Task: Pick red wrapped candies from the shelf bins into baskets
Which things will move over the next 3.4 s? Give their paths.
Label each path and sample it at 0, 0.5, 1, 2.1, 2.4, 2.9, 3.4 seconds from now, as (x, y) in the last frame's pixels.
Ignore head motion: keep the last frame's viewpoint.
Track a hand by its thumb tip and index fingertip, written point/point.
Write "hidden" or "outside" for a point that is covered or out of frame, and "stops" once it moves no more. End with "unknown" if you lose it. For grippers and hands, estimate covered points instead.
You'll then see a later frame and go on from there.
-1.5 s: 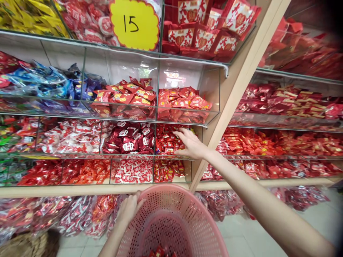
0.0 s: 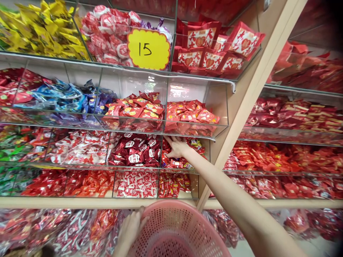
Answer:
right hand: (167, 156)/(164, 135) (166, 151)/(164, 137) (163, 147)/(162, 137) (170, 141)/(166, 137) (170, 139)/(169, 136) (174, 145)/(169, 141) (184, 185)/(182, 179)

